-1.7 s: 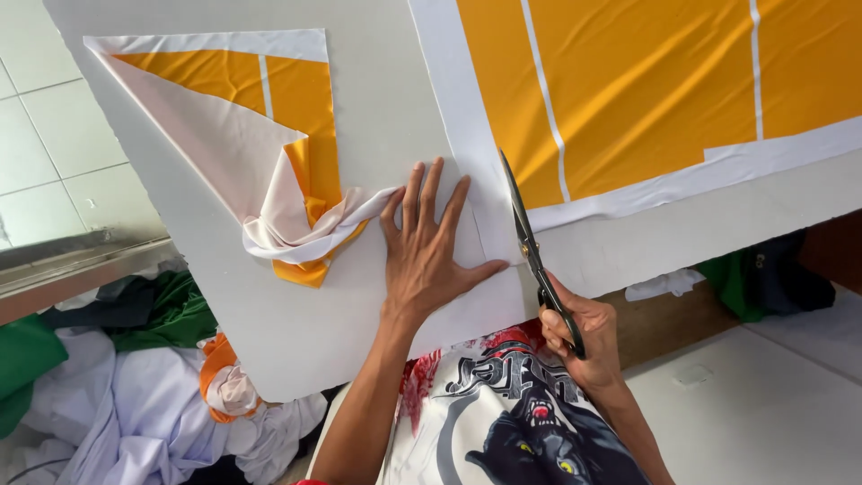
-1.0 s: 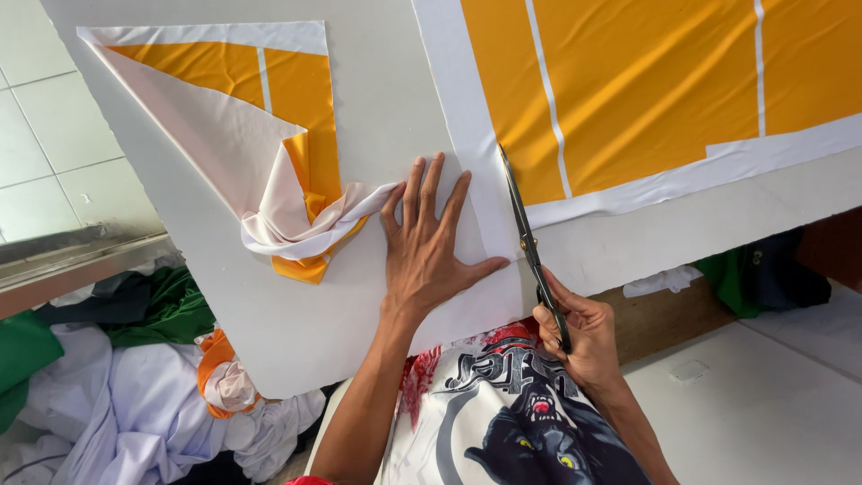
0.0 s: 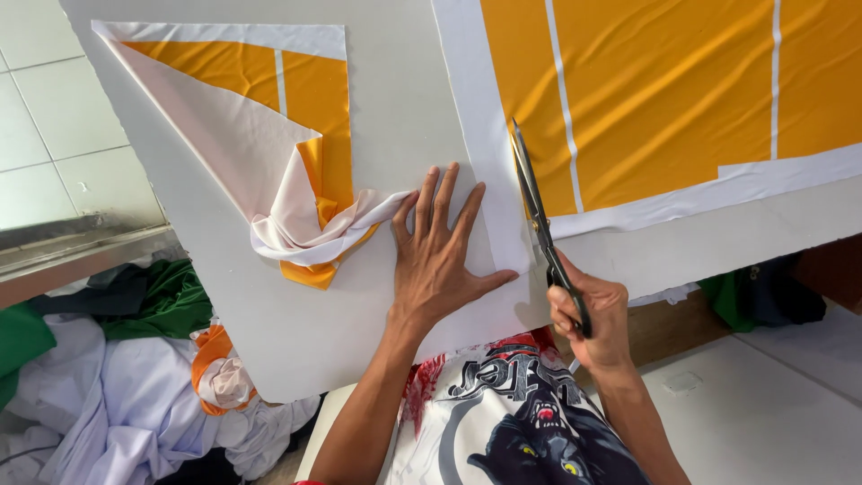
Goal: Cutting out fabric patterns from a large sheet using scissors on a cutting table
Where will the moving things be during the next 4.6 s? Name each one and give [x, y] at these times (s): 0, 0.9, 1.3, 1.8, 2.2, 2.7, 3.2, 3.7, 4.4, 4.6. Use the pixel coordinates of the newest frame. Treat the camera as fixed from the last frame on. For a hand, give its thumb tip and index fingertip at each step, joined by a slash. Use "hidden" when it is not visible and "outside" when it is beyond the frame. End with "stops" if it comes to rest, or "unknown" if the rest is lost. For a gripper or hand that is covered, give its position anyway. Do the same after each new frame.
black-handled tailor scissors: [540, 225] [529, 171] [526, 153] [519, 133] [513, 102] [516, 76] [511, 52] [507, 29] outside outside
right hand: [551, 292]/[556, 255] [543, 231]/[539, 203] [543, 211]/[539, 183] [530, 194]/[528, 167] [526, 162]/[521, 141] [541, 135]/[531, 130] [533, 112]/[524, 114] [529, 85]/[520, 89] [513, 38]/[511, 61] [504, 26]/[502, 36]

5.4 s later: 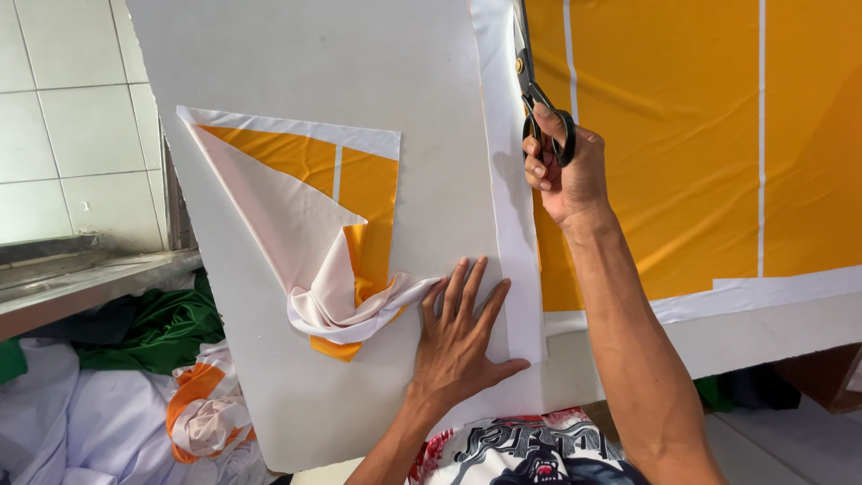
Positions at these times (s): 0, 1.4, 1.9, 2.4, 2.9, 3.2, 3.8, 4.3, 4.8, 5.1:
black-handled tailor scissors: [525, 70] [514, 23] outside outside outside outside [800, 269] outside outside outside
large orange fabric panel with white stripes: [694, 145] [694, 145] [694, 145] [694, 145] [694, 145] [694, 145] [694, 145] [694, 145] [692, 195] [668, 126]
white fabric edge strip: [509, 178] [509, 178] [509, 178] [509, 178] [509, 178] [508, 172] [521, 384] hidden hidden hidden
left hand: [522, 365]/[506, 284] [521, 367]/[505, 287] [521, 366]/[504, 285] [519, 368]/[504, 288] [520, 370]/[503, 289] [507, 337]/[501, 321] [553, 409]/[542, 373] [559, 397]/[527, 397] [564, 329]/[530, 316] [536, 378]/[505, 350]
right hand: [537, 110]/[549, 138] [520, 53]/[527, 74] [522, 26]/[532, 51] outside/[541, 23] outside outside/[498, 9] [741, 323]/[754, 315] [855, 329]/outside [826, 293]/outside [855, 309]/outside

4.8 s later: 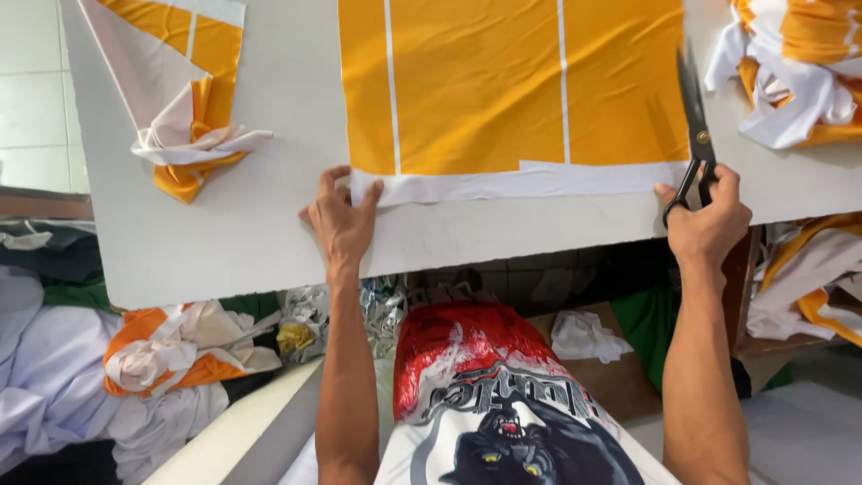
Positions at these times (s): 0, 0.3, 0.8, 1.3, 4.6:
black-handled tailor scissors: [700, 139] [726, 151] [731, 52] outside [711, 132]
large orange fabric panel with white stripes: [515, 81] [508, 33] [508, 33] [496, 29] outside
left hand: [378, 183]/[351, 173] [356, 234]/[332, 209] [370, 42]/[346, 5] outside [322, 166]/[300, 168]
right hand: [661, 183]/[706, 175] [691, 200]/[730, 188] [684, 110]/[723, 87] outside [677, 185]/[729, 143]

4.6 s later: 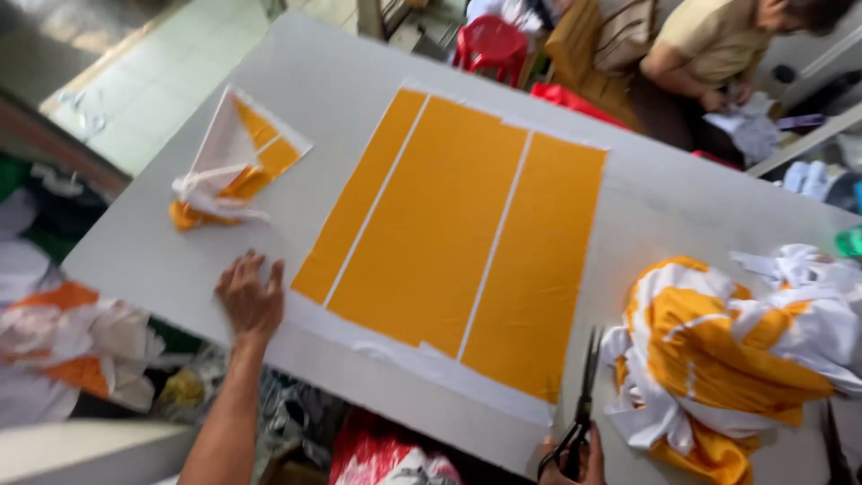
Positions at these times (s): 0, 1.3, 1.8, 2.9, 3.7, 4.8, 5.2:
black-handled tailor scissors: [585, 407] outside [388, 442] [394, 431] [400, 414] [410, 377] [413, 365]
left hand: [278, 265]/[264, 258] [317, 290]/[300, 219] [316, 308]/[316, 231] [315, 312]/[317, 232] stops
right hand: [545, 439]/[596, 425] outside outside/[383, 462] [355, 483]/[392, 457] [378, 460]/[396, 430] [381, 422]/[409, 395] [378, 409]/[412, 389]

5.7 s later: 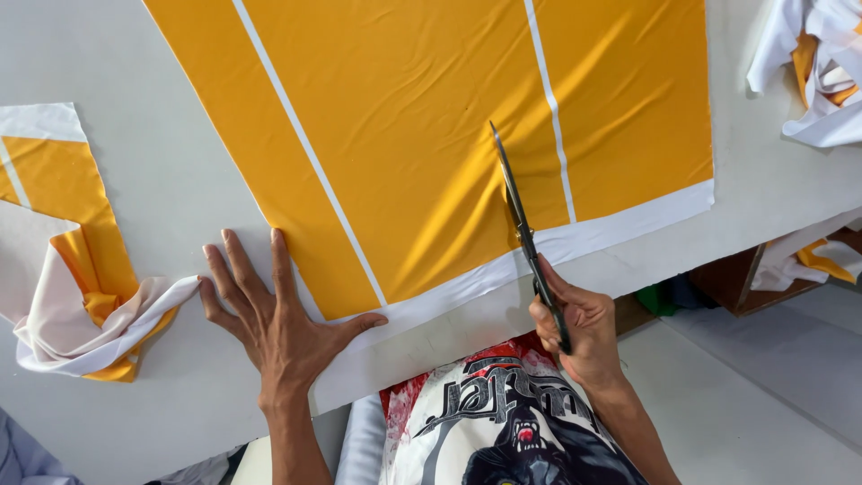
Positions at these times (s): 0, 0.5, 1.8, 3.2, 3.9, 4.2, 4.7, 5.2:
black-handled tailor scissors: [525, 236] [525, 215] [512, 169] [491, 102] [486, 66] [480, 64] [465, 21] [462, 24]
right hand: [533, 312]/[541, 260] [537, 289]/[539, 239] [530, 246]/[530, 197] [505, 182]/[508, 134] [506, 142]/[505, 94] [494, 145]/[497, 95] [491, 93]/[500, 117] [472, 105]/[476, 57]

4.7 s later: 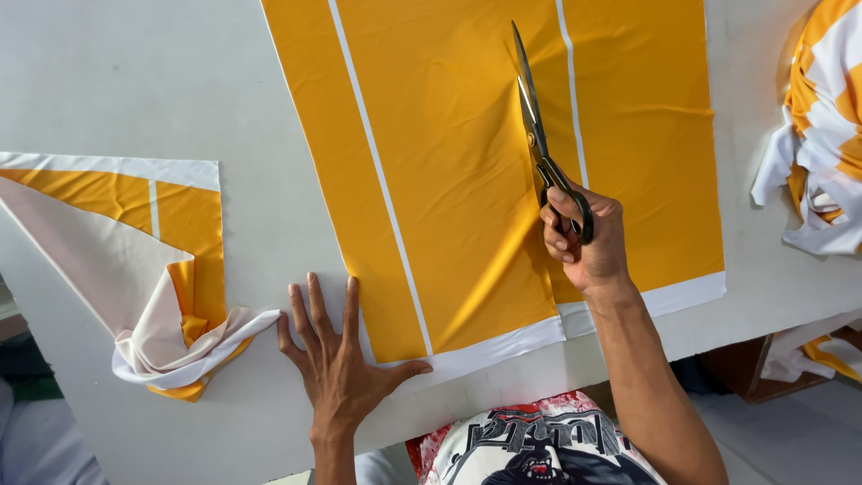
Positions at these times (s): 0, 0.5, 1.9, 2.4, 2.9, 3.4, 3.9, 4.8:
black-handled tailor scissors: [536, 139] [531, 139] [524, 84] [517, 66] [513, 38] [510, 17] [507, 8] outside
right hand: [552, 192]/[555, 210] [534, 199]/[537, 162] [535, 132]/[538, 144] [520, 113]/[513, 86] [519, 87]/[520, 95] [522, 59]/[527, 78] [514, 58]/[524, 76] [505, 22]/[515, 43]

